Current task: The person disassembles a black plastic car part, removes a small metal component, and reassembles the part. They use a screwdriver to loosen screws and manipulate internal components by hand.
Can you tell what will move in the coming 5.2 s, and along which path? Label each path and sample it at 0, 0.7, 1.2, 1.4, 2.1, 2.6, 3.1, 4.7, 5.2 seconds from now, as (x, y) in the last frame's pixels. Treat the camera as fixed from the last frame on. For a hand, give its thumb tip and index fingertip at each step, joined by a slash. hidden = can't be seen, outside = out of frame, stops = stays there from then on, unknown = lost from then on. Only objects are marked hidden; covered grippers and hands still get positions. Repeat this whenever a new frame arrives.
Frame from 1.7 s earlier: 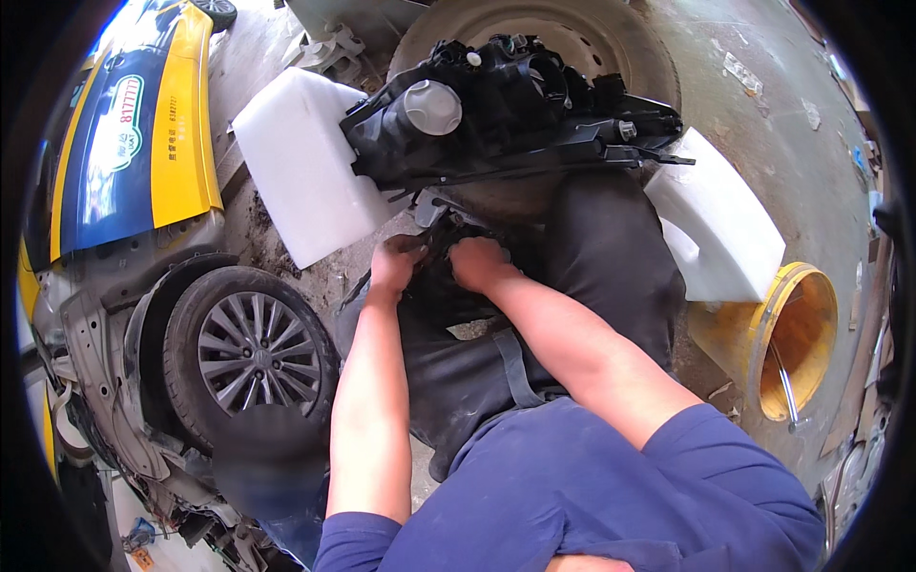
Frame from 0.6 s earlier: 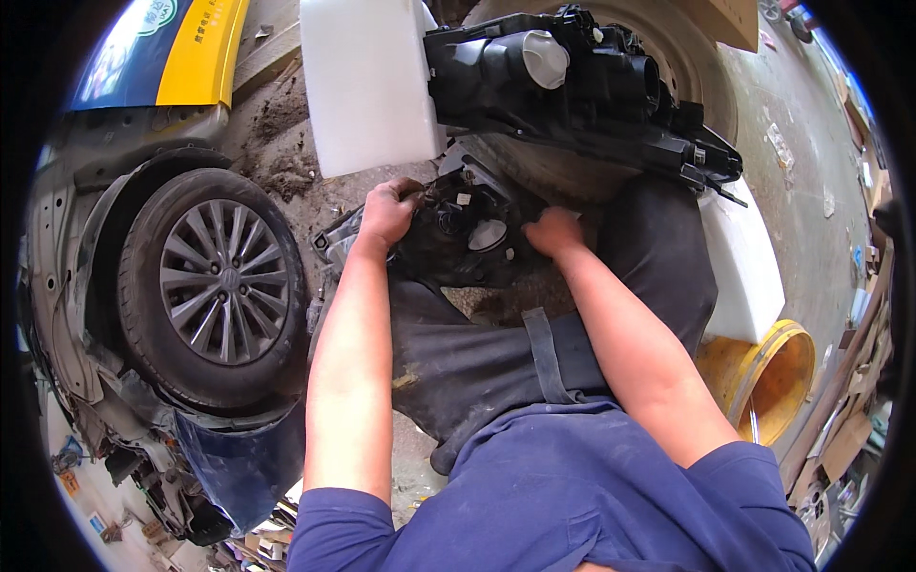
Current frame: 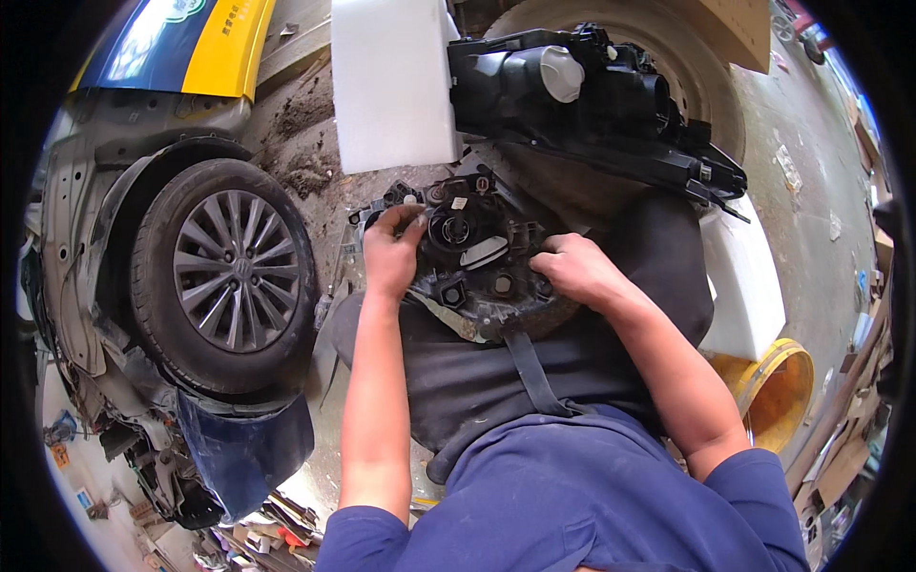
dusty black headlight housing: (469, 250) (505, 257) (536, 300) (508, 307) (505, 325) (507, 312) (512, 309) (520, 322) (525, 321)
left hand: (421, 220)/(422, 211) (543, 337)/(524, 344) (445, 357)/(452, 378) (436, 397)/(441, 410) (472, 309)/(497, 260) (456, 280)/(487, 225) (409, 312)/(419, 286) (492, 298)/(507, 280) (495, 293)/(493, 280)
right hand: (542, 264)/(546, 261) (578, 306)/(588, 311) (573, 429)/(605, 352) (526, 440)/(534, 366) (517, 458)/(513, 391) (529, 453)/(522, 391) (536, 451)/(530, 390) (528, 449)/(522, 395) (526, 453)/(520, 392)

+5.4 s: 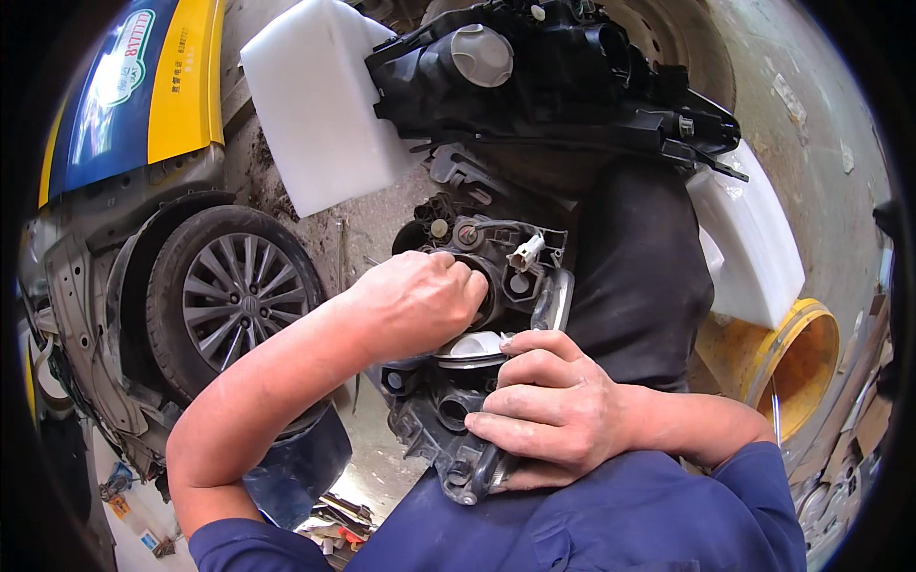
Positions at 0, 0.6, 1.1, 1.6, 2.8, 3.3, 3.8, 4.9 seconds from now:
dusty black headlight housing: (479, 347) (472, 333) (455, 336) (493, 350) (503, 332) (492, 346) (499, 334) (514, 344)
metal LED headlight bulb: hidden (413, 297) (383, 337) (386, 385) (404, 370) (398, 373) (388, 391) (376, 401)
left hand: (461, 309)/(451, 296) (395, 317)/(396, 280) (400, 359)/(384, 308) (419, 397)/(398, 348) (406, 389)/(394, 341) (391, 404)/(381, 349) (419, 418)/(397, 363) (436, 412)/(412, 358)
right hand: (494, 474)/(477, 421) (499, 467)/(488, 414) (543, 418)/(503, 389) (508, 302)/(488, 282) (480, 295)/(487, 284) (479, 298)/(476, 292) (534, 290)/(526, 281) (525, 289)/(534, 282)

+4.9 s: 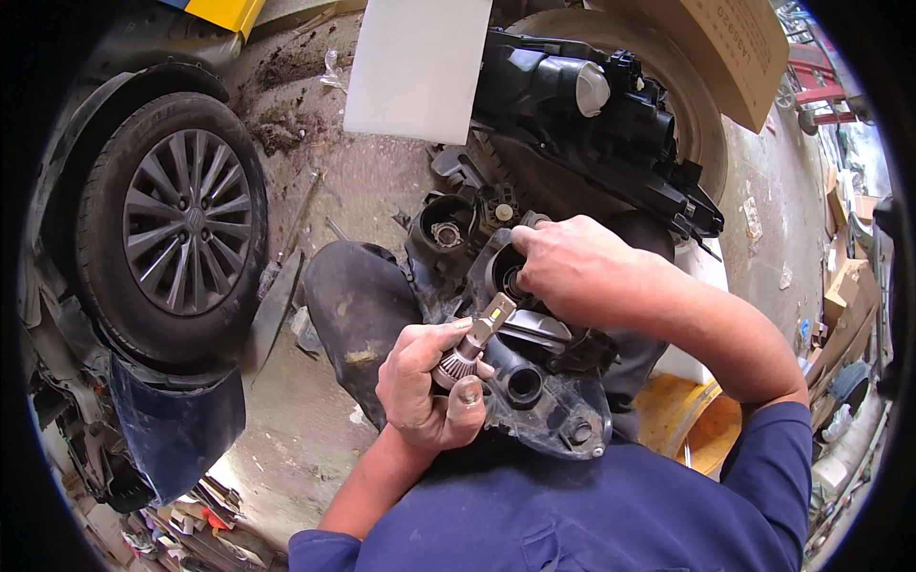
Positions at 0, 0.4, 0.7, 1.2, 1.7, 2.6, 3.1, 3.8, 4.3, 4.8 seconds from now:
dusty black headlight housing: (524, 336) (530, 331) (524, 327) (524, 311) (546, 320) (568, 295) (590, 294) (557, 305) (516, 310) (471, 295)
metal LED headlight bulb: (474, 342) (476, 344) (466, 330) (345, 251) (528, 224) (708, 176) (666, 172) (675, 172) stops
left hand: (476, 380)/(449, 318) (479, 382)/(452, 318) (463, 363)/(438, 306) (339, 269)/(339, 235) (518, 264)/(515, 195) (543, 344)/(526, 307) (562, 404)/(523, 345) (518, 333)/(497, 312) (482, 263)/(500, 245) (440, 269)/(460, 247)
right hand: (540, 290)/(544, 287) (541, 296)/(548, 291) (561, 278)/(547, 271) (561, 346)/(548, 313) (571, 293)/(555, 245) (696, 182)/(701, 175) (674, 179)/(682, 174) (578, 354)/(572, 357) (566, 356)/(568, 352) (558, 367)/(567, 366)

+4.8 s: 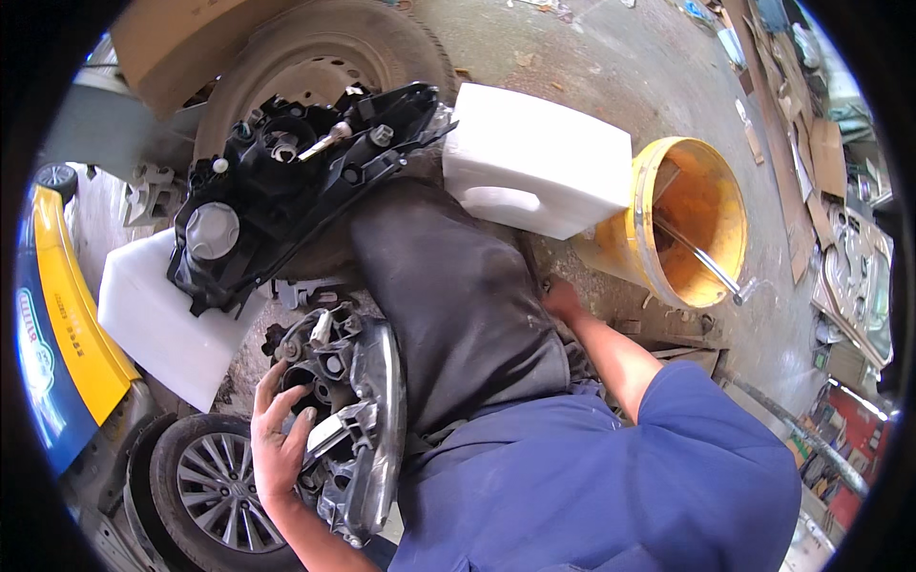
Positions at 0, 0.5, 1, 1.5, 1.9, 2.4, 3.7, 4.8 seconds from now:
left hand: (310, 420)/(305, 393) (316, 395)/(313, 384) (316, 405)/(325, 389) (321, 402)/(329, 390) (329, 393)/(327, 388) (342, 387)/(341, 384) (331, 396)/(324, 391) (385, 459)/(390, 455)
right hand: (537, 292)/(545, 280) (538, 269)/(541, 254) (524, 225)/(520, 219) (402, 469)/(351, 405) (408, 492)/(363, 438) (415, 487)/(376, 434) (412, 487)/(372, 435) (382, 460)/(414, 401)

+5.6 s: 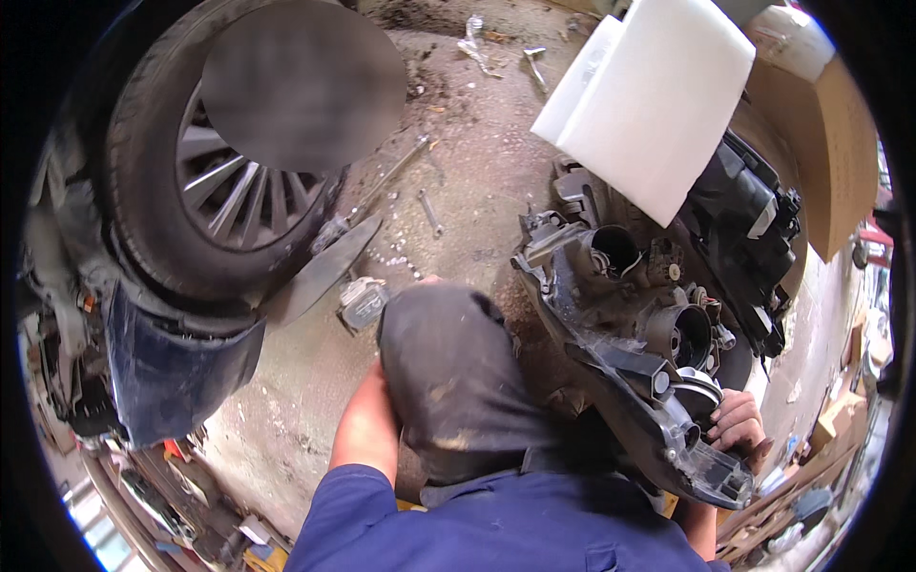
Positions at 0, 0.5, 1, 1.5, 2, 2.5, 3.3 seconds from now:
dusty black headlight housing: (644, 343) (643, 355) (670, 358) (676, 324) (535, 266) (658, 358) (639, 392)
screwdriver with teal and black handle: hidden hidden hidden (739, 409) (606, 392) (634, 400) (729, 426)
left hand: (446, 290)/(442, 285) (451, 278)/(447, 274) (499, 554)/(529, 444) (424, 315)/(458, 280) (324, 137)/(375, 200) (621, 557)/(561, 425) (597, 516)/(596, 484)
right hand: (771, 444)/(714, 449) (766, 449)/(710, 462) (674, 449)/(670, 448) (696, 470)/(738, 418) (585, 411)/(591, 408) (626, 450)/(627, 443) (721, 462)/(731, 432)

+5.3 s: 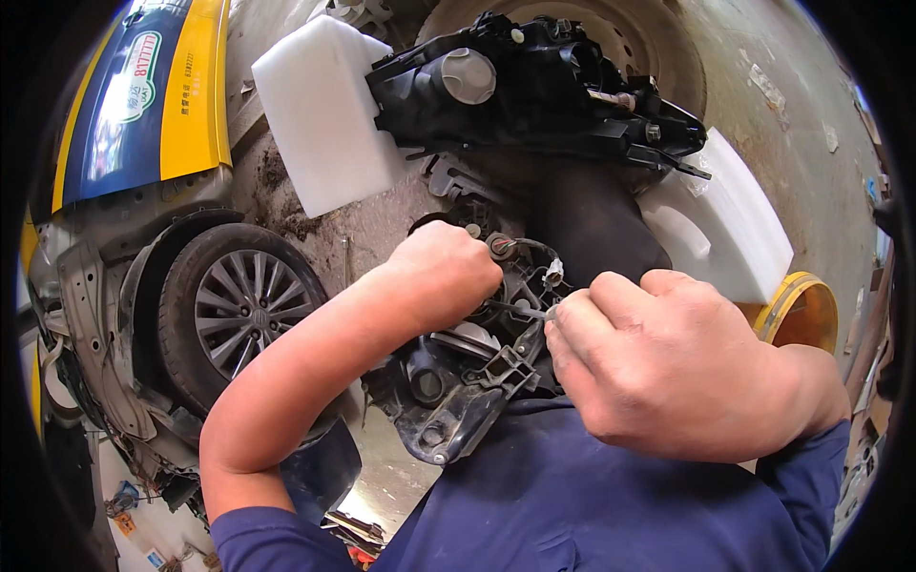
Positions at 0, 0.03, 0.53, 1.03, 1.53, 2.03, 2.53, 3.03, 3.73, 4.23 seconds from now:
dusty black headlight housing: (465, 340) (466, 340) (459, 341) (462, 326) (462, 326) (462, 326) (462, 326) (459, 324) (336, 311) (393, 293)
screwdriver with teal and black handle: (541, 315) (544, 314) (561, 318) (665, 302) hidden hidden hidden hidden hidden hidden
small metal adapter ring with red seal: hidden hidden hidden (432, 283) (437, 264) (541, 273) (528, 247) (592, 215) (592, 212) (593, 154)
left hand: (462, 293)/(451, 288) (464, 295)/(453, 290) (457, 304)/(452, 290) (432, 303)/(431, 262) (433, 295)/(428, 241) (534, 288)/(554, 248) (498, 297)/(509, 242) (500, 444)/(434, 402) (217, 370)/(218, 348) (318, 381)/(324, 379)
right hand: (610, 364)/(594, 326) (610, 365)/(595, 327) (607, 376)/(596, 335) (716, 338)/(709, 297) (676, 348)/(675, 342) (644, 268)/(646, 236) (541, 258)/(547, 239) (593, 217)/(588, 205) (594, 211)/(585, 198) (600, 154)/(593, 136)

